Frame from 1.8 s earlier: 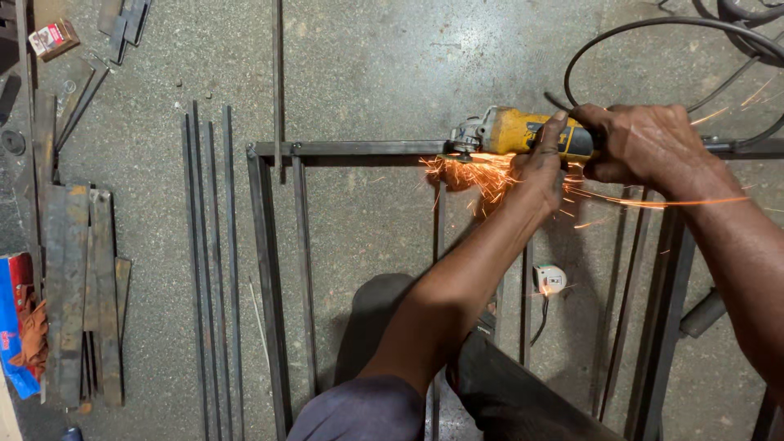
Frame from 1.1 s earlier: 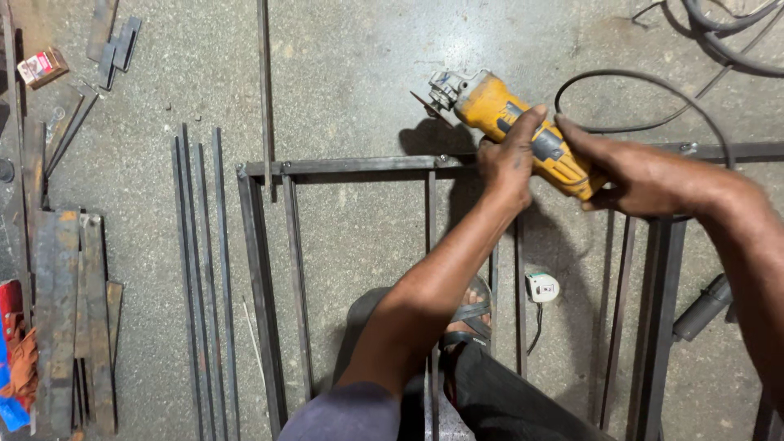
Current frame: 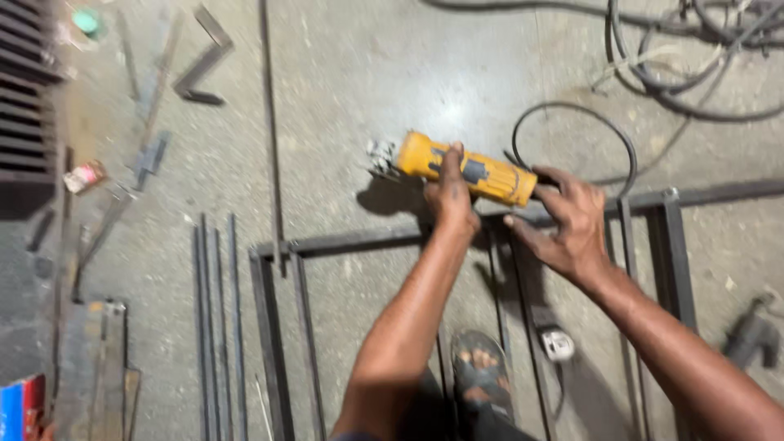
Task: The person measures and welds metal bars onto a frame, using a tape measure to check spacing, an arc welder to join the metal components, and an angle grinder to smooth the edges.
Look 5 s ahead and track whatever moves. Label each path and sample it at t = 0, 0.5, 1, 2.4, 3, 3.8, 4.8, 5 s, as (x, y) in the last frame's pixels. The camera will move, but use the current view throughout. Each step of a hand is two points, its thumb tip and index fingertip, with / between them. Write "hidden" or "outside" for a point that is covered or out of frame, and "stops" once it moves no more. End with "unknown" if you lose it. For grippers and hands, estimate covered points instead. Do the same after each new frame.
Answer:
yellow angle grinder: (456, 168) (433, 143) (422, 117) (463, 130) hidden hidden hidden hidden
white and green tape measure: (556, 344) (556, 344) (556, 344) (556, 344) (549, 336) (510, 341) (529, 348) (570, 334)
thin square metal bar: (443, 361) (443, 361) (443, 361) (436, 365) (437, 369) (435, 368) (431, 368) (429, 371)
left hand: (455, 144)/(459, 150) (447, 121)/(435, 143) (447, 101)/(405, 135) (442, 303)/(434, 306) (442, 304)/(437, 303) stops
right hand: (518, 213)/(529, 184) (494, 173)/(510, 160) (485, 136)/(494, 135) (559, 329)/(573, 314) (539, 344)/(562, 323) (516, 365)/(507, 346) (531, 369)/(506, 366) (567, 342)/(555, 328)

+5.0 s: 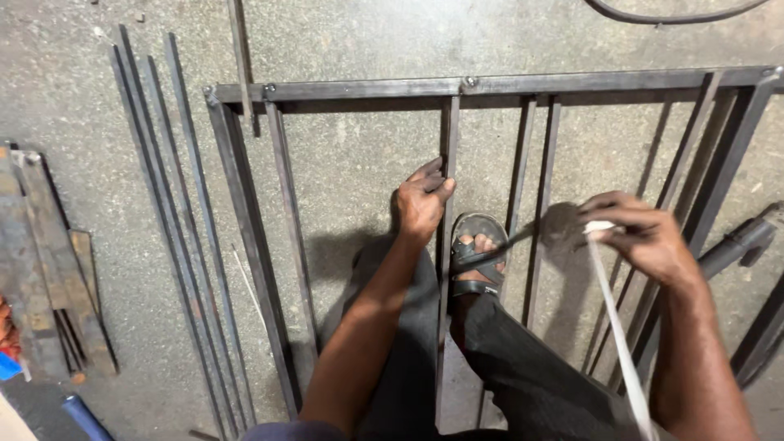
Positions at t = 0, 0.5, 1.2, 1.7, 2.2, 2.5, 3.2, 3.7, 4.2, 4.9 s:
white and green tape measure: (600, 229) (585, 152) (538, 136) stops
right hand: (591, 237)/(583, 222) (563, 166)/(565, 156) (526, 145)/(520, 138) (532, 142)/(522, 140) (527, 145)/(522, 139) stops

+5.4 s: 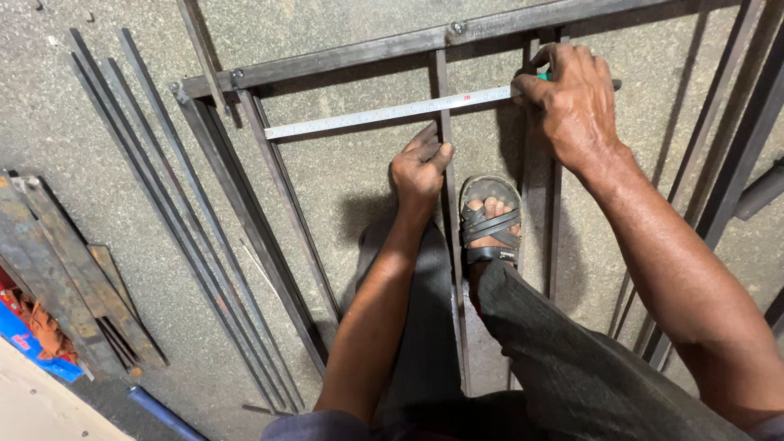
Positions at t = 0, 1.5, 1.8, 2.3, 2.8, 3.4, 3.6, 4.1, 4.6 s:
white and green tape measure: (541, 78) (639, 153) stops
black welding electrode holder with rod: (761, 191) (782, 170) (782, 161) (743, 207) (581, 187) (567, 189) (568, 189) (563, 191) (536, 207)
right hand: (533, 91)/(522, 87) (766, 154)/(779, 179) (765, 153)/outside (761, 192)/outside (519, 215)/(608, 140) (513, 225)/(585, 141) (516, 229)/(589, 143) (512, 227)/(585, 146) (499, 245)/(553, 162)

